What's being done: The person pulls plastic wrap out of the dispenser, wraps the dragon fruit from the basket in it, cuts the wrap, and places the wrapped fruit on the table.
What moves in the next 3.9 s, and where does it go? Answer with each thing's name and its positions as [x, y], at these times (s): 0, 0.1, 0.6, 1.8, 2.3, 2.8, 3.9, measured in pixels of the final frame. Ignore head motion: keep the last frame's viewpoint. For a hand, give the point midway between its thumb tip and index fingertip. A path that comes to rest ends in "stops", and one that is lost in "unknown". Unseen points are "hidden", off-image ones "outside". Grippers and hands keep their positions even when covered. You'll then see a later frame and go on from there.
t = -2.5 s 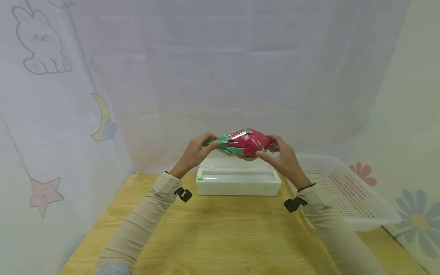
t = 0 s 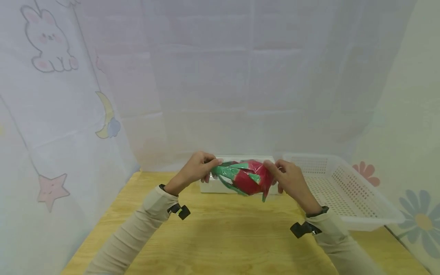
dragon fruit in plastic wrap: [245, 177] [245, 182] [239, 200] [236, 199] [236, 198] [235, 197] [232, 198]
left hand: [225, 168] [225, 173] [224, 190] [220, 192] [221, 191] [215, 191] [211, 174]
right hand: [273, 170] [271, 174] [267, 192] [259, 190] [258, 190] [258, 187] [221, 167]

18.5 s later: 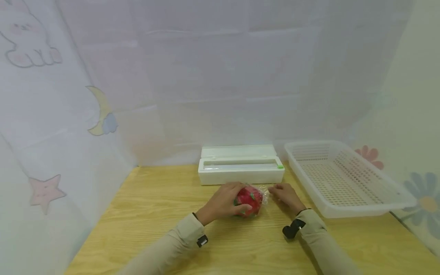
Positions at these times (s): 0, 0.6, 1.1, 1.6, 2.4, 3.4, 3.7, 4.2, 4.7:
left hand: [254, 198] [263, 195] [265, 194] [263, 192] [264, 192] [265, 195] [268, 195] [257, 181] [240, 191]
right hand: [274, 192] [270, 188] [270, 190] [265, 194] [270, 189] [271, 194] [270, 189] [259, 181] [256, 185]

